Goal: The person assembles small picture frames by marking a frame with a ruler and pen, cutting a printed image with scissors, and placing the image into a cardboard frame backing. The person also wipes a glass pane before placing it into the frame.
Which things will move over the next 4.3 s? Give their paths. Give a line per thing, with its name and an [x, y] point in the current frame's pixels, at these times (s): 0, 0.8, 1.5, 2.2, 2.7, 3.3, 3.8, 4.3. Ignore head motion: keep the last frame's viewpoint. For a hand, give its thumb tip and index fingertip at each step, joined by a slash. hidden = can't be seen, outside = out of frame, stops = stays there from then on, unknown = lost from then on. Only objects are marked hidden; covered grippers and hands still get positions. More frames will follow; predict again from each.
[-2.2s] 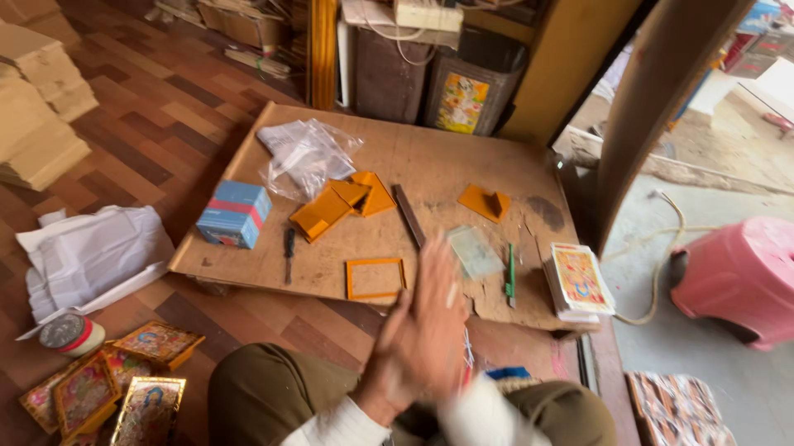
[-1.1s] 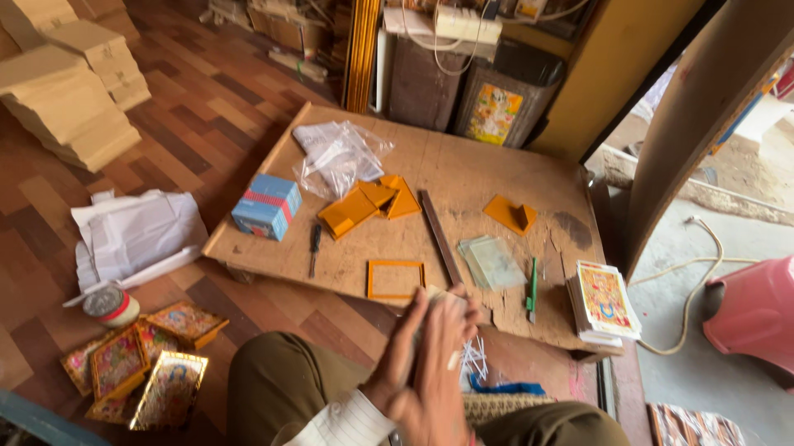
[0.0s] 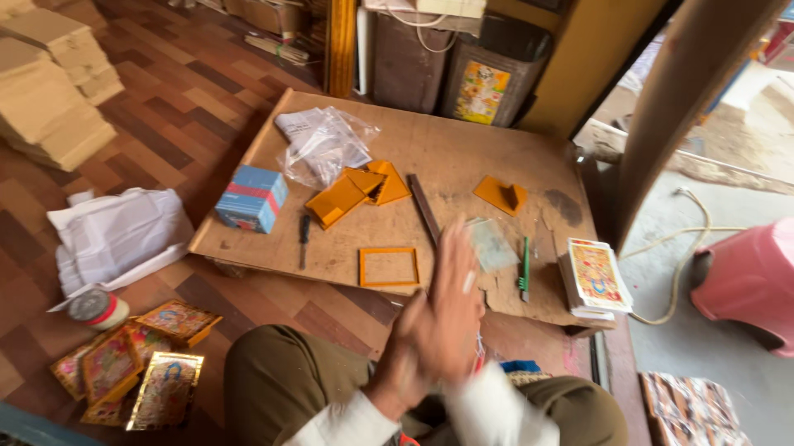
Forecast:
clear glass pane: hidden [395, 310] [398, 305] [402, 300] [411, 321] [395, 311] [378, 308] [389, 313]
left hand: [415, 299]/[454, 283] [372, 270]/[418, 271] [411, 310]/[441, 288] [364, 253]/[422, 237] [382, 275]/[441, 269] [369, 260]/[422, 258] [341, 256]/[405, 254] [360, 268]/[424, 273]
right hand: [415, 286]/[456, 229] [372, 361]/[395, 304] [410, 287]/[450, 228] [438, 354]/[430, 342] [378, 377]/[416, 292] [371, 359]/[396, 295] [355, 408]/[373, 349] [343, 417]/[381, 330]

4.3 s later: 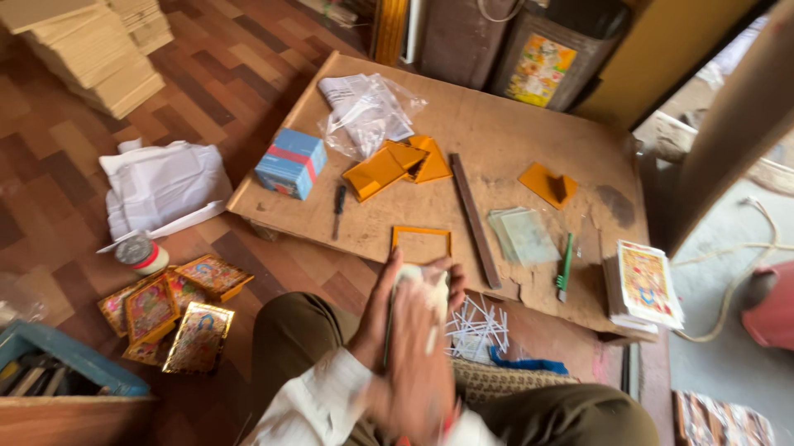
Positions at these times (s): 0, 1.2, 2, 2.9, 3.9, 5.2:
clear glass pane: [419, 292] [426, 222] [430, 207] [432, 206] [436, 206] [439, 198]
orange rectangular open frame: [422, 247] [424, 215] [430, 203] [433, 204] [437, 207] [440, 213]
long brown ruler: [475, 221] [475, 221] [475, 221] [475, 221] [475, 221] [489, 198]
left hand: [395, 243]/[459, 257] [401, 218]/[393, 212] [406, 206]/[403, 195] [407, 206]/[404, 195] [412, 207]/[407, 195] [426, 222]/[427, 183]
right hand: [361, 384]/[407, 308] [461, 226]/[458, 222] [463, 213]/[461, 211] [464, 211]/[462, 207] [457, 222]/[464, 204] [496, 222]/[503, 222]

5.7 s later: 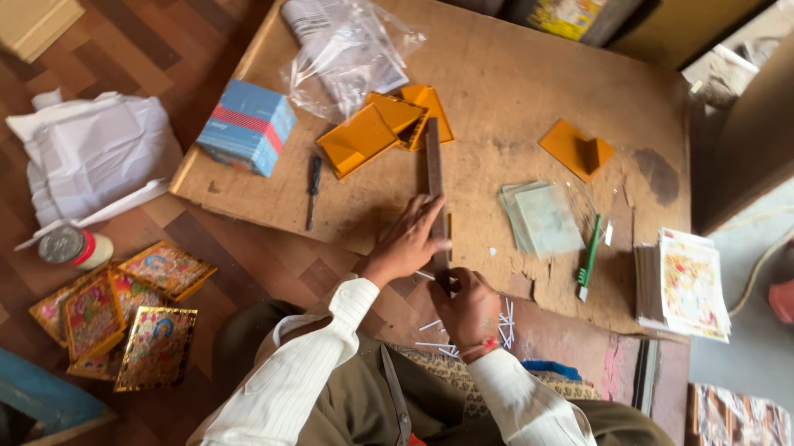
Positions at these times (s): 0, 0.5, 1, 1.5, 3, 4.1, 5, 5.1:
long brown ruler: [437, 204] [445, 205] [453, 200] [455, 198] [443, 189] [440, 192] [464, 167] [463, 165]
green pen-shaped glass cutter: [589, 255] [589, 255] [598, 241] [583, 250] [482, 216] [475, 265] [493, 261] [493, 271]
left hand: [447, 246]/[439, 195] [449, 257]/[448, 201] [455, 255]/[456, 194] [457, 253]/[457, 192] [446, 247]/[447, 186] [444, 248]/[443, 189] [427, 235]/[441, 184] [429, 234]/[442, 178]
right hand: [433, 281]/[447, 275] [541, 255]/[536, 256] [600, 253]/[606, 260] [572, 250]/[560, 242] [472, 196]/[470, 193] [460, 245]/[454, 252] [478, 244]/[487, 238] [474, 239]/[477, 230]

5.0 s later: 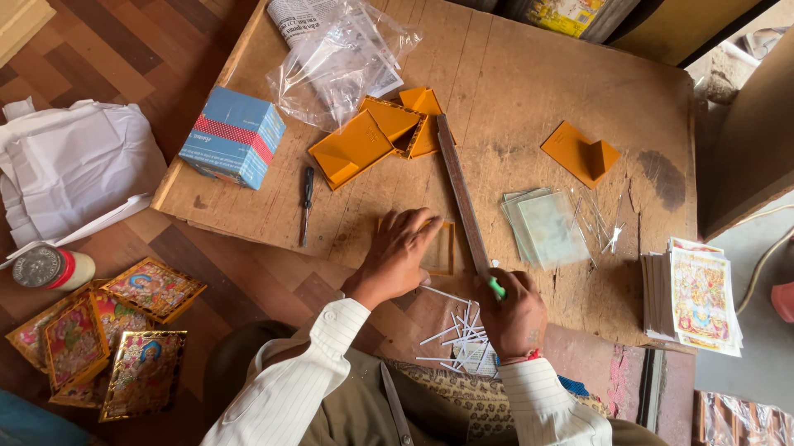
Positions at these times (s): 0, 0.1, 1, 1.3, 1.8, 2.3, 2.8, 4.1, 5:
clear glass pane: [432, 248] [434, 244] [447, 247] [453, 259] [459, 264] [455, 267] [457, 237] [460, 241] [446, 221]
orange rectangular open frame: [422, 245] [422, 245] [422, 245] [418, 250] [393, 326] stops
green pen-shaped glass cutter: [495, 286] [494, 298] [503, 261] [512, 274] [479, 295] [474, 299] [653, 257] [508, 265] [588, 234]
left hand: [426, 269]/[439, 216] [427, 269]/[440, 211] [429, 257]/[467, 214] [453, 248]/[463, 239] [457, 256]/[466, 246] [456, 258]/[460, 248] [447, 234]/[452, 227] [449, 232]/[449, 228] [437, 214]/[439, 213]
right hand: [480, 280]/[490, 273] [476, 277]/[479, 267] [471, 263]/[465, 263] [486, 256]/[473, 264] [474, 267]/[479, 254] [470, 265]/[475, 258] [626, 229]/[623, 233] [490, 250]/[485, 242] [557, 225]/[548, 233]

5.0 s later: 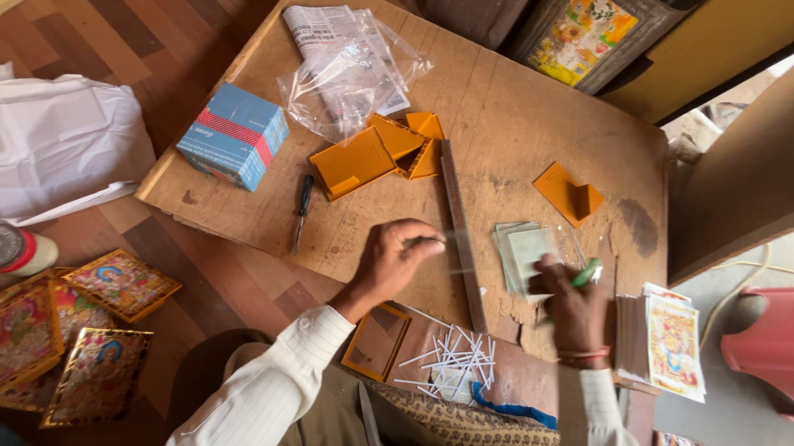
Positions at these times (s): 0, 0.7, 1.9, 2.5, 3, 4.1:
clear glass pane: [449, 253] [511, 256] [436, 272] [424, 265] [419, 269] hidden
orange rectangular open frame: [376, 341] [392, 355] [435, 273] [424, 267] stops
long brown ruler: [463, 235] [463, 235] [463, 235] [471, 241] [466, 230] [449, 276]
green pen-shaped glass cutter: [581, 279] [571, 314] [494, 306] [518, 284] [482, 302] [451, 363]
left hand: [441, 245]/[443, 243] [383, 349]/[384, 344] [416, 265]/[416, 255] [409, 256]/[409, 249] [403, 263]/[395, 247] [442, 317]/[445, 246]
right hand: [552, 267]/[541, 273] [552, 292]/[549, 274] [465, 292]/[467, 280] [484, 286]/[491, 279] [470, 308]/[482, 300] [434, 358]/[455, 348]

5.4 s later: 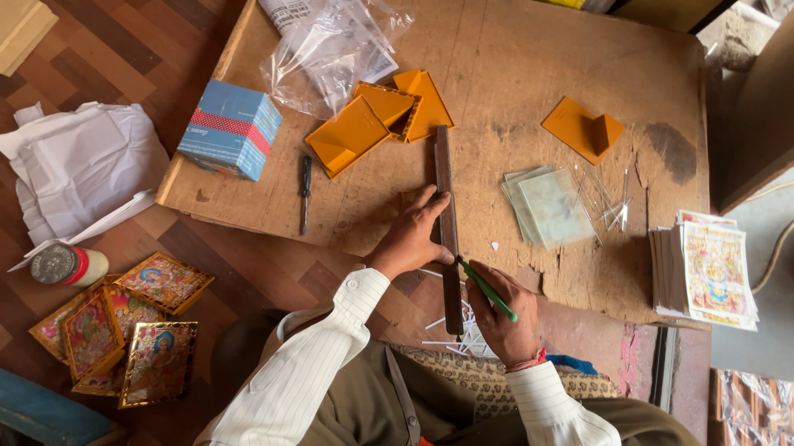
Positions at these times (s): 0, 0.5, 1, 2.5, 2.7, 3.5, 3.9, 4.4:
long brown ruler: [448, 230] [443, 228] [441, 227] [457, 209] stops
green pen-shaped glass cutter: [488, 290] [473, 206] [473, 194] [459, 251] [483, 244] [496, 284] [485, 284] [615, 229]
thin glass strip: hidden hidden hidden hidden hidden hidden [454, 232] [589, 205]
left hand: [450, 262]/[445, 193] [446, 260]/[445, 193] [445, 261]/[443, 194] [413, 277]/[407, 256] [412, 276]/[404, 240] [420, 251]/[423, 249] [417, 242]/[423, 244] [416, 239]/[421, 240]
right hand: [473, 281]/[475, 261] [459, 203]/[461, 192] [457, 193]/[456, 187] [452, 258]/[461, 265] [454, 257]/[458, 258] [469, 273]/[460, 274] [458, 277]/[451, 286] [577, 240]/[587, 242]

